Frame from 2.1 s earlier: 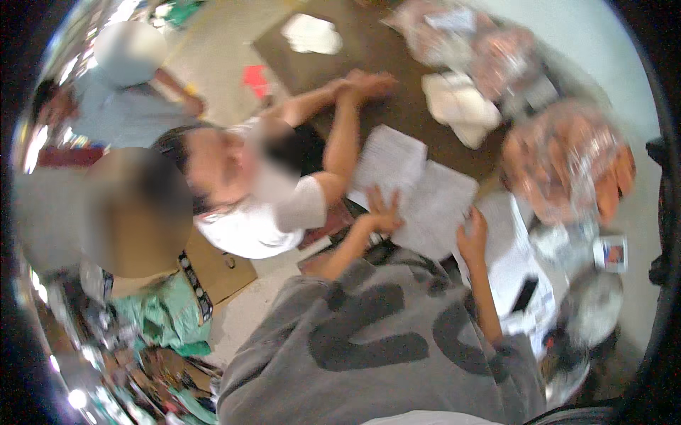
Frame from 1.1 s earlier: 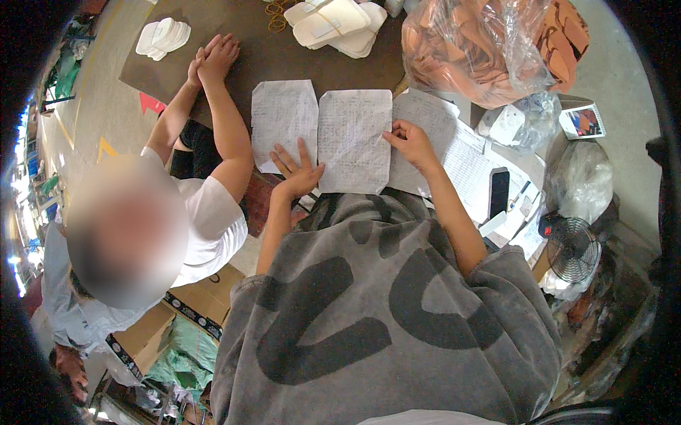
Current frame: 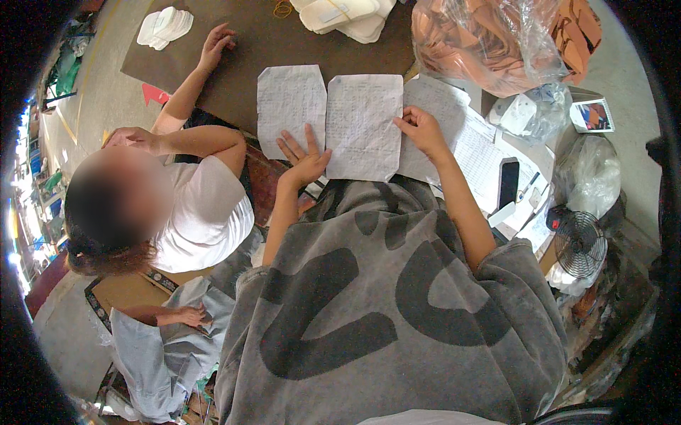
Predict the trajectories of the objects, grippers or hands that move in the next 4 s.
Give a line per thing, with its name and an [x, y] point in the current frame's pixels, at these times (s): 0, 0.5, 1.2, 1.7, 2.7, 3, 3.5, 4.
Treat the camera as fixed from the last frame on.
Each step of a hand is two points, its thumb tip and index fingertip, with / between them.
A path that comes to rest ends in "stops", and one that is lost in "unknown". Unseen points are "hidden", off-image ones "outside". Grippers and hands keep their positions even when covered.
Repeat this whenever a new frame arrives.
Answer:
left hand: [331, 154]/[305, 127] [331, 154]/[303, 130] [330, 152]/[305, 128] [325, 153]/[306, 129] [321, 151]/[305, 129] [313, 148]/[298, 128] [298, 159]/[301, 137] [322, 153]/[307, 128]

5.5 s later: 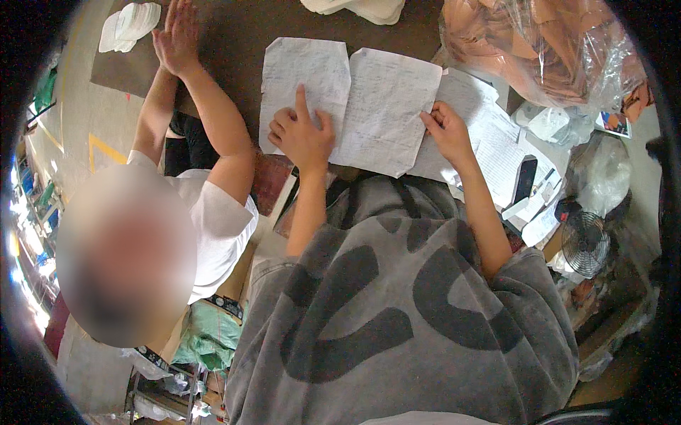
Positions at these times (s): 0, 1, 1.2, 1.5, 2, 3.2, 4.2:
handwritten paper sheet: [304, 93] [305, 86] [305, 85] [309, 83] [309, 85] [342, 84] [334, 109]
handwritten paper sheet: [385, 112] [387, 111] [387, 111] [386, 112] [386, 112] [378, 108] [360, 105]
left hand: [317, 111]/[300, 88] [314, 113]/[284, 91] [313, 114]/[284, 91] [312, 114]/[284, 92] [311, 115]/[283, 93] [300, 111]/[275, 90] [294, 101]/[270, 82]
right hand: [421, 114]/[420, 113] [420, 116]/[419, 114] [420, 116]/[419, 114] [419, 116]/[419, 114] [419, 116]/[419, 115] [404, 110]/[407, 108] [388, 99]/[392, 92]

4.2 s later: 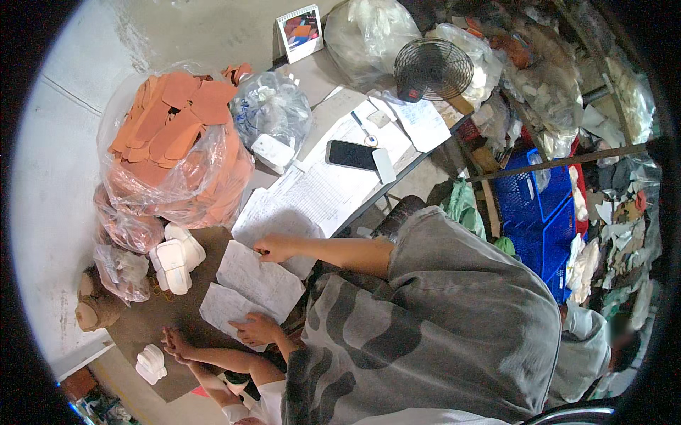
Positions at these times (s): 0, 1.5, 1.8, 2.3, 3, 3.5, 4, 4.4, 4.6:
handwritten paper sheet: [234, 314] [206, 325] [202, 327] [217, 330] stops
handwritten paper sheet: [261, 280] [240, 280] stops
handwritten paper sheet with red mark: [269, 223] [276, 239] stops
left hand: [246, 316]/[228, 323] [262, 306]/[237, 311] [270, 303]/[244, 307] [292, 299]/[270, 295] stops
right hand: [261, 262]/[259, 255] [296, 235]/[282, 227] [311, 215]/[295, 203] [312, 217]/[297, 202] [310, 222]/[292, 205] [310, 222]/[291, 207] [309, 223]/[290, 206] [304, 225]/[285, 206] [304, 228]/[285, 210]

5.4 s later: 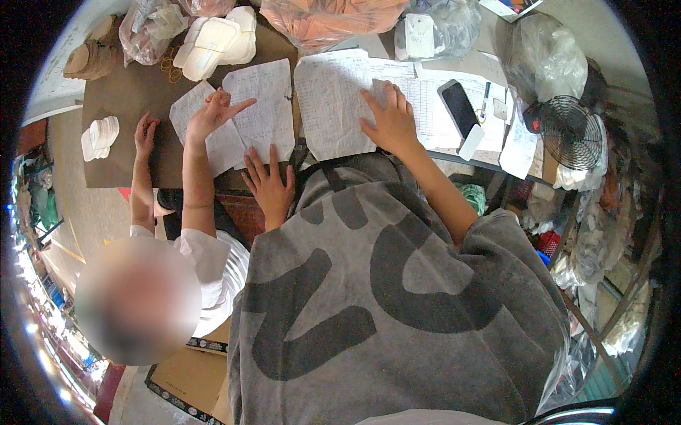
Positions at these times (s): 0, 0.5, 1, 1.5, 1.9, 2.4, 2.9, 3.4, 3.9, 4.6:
clear plastic bag of white label rolls: [438, 27] [438, 27] [438, 27] [438, 27] [434, 36] [427, 34] [440, 21] [438, 93] [235, 118] [238, 114]
right hand: [364, 120]/[364, 91] [363, 120]/[363, 91] [360, 115]/[378, 83] [443, 24]/[470, 12] [428, 10]/outside [439, 10]/outside outside [476, 35]/[475, 45] [201, 106]/[216, 106] [394, 78]/[392, 78]

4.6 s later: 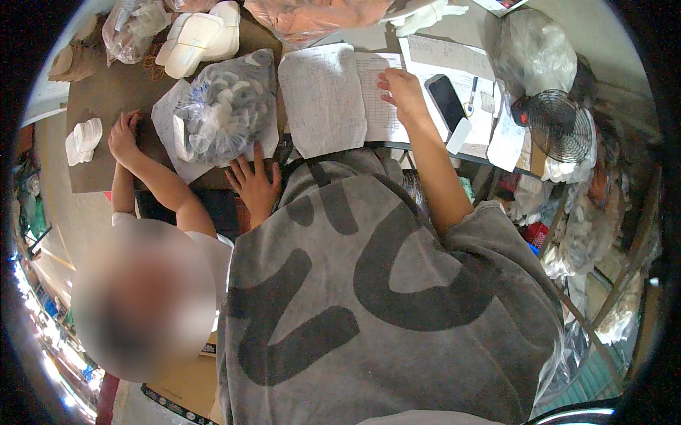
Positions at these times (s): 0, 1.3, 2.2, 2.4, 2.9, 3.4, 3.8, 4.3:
handwritten paper sheet with red mark: [322, 100] [322, 101] [313, 101] [313, 100] [331, 105] [328, 94] [419, 123] [345, 104]
right hand: [380, 71]/[378, 72] [359, 87]/[356, 88] [361, 84]/[353, 78] [363, 83]/[353, 76] [371, 76]/[368, 79] [361, 80]/[356, 69] [397, 71]/[385, 83] [352, 83]/[344, 82]

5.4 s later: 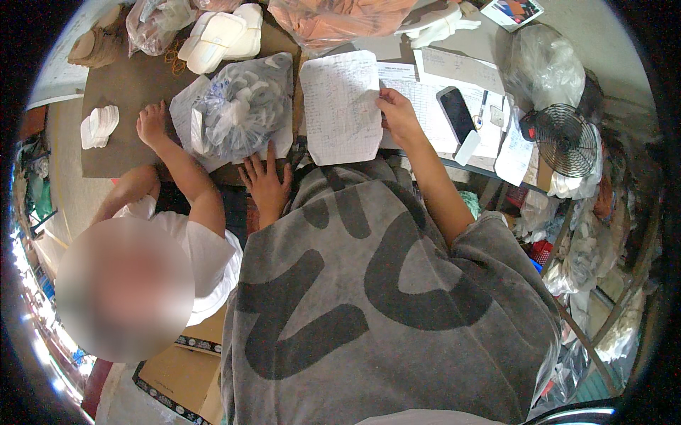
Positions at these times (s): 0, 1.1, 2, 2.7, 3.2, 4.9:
left hand: [286, 165]/[270, 144] [286, 164]/[269, 144] [285, 164]/[269, 144] [292, 136]/[282, 111] [293, 85]/[329, 74] [170, 170]/[144, 154]

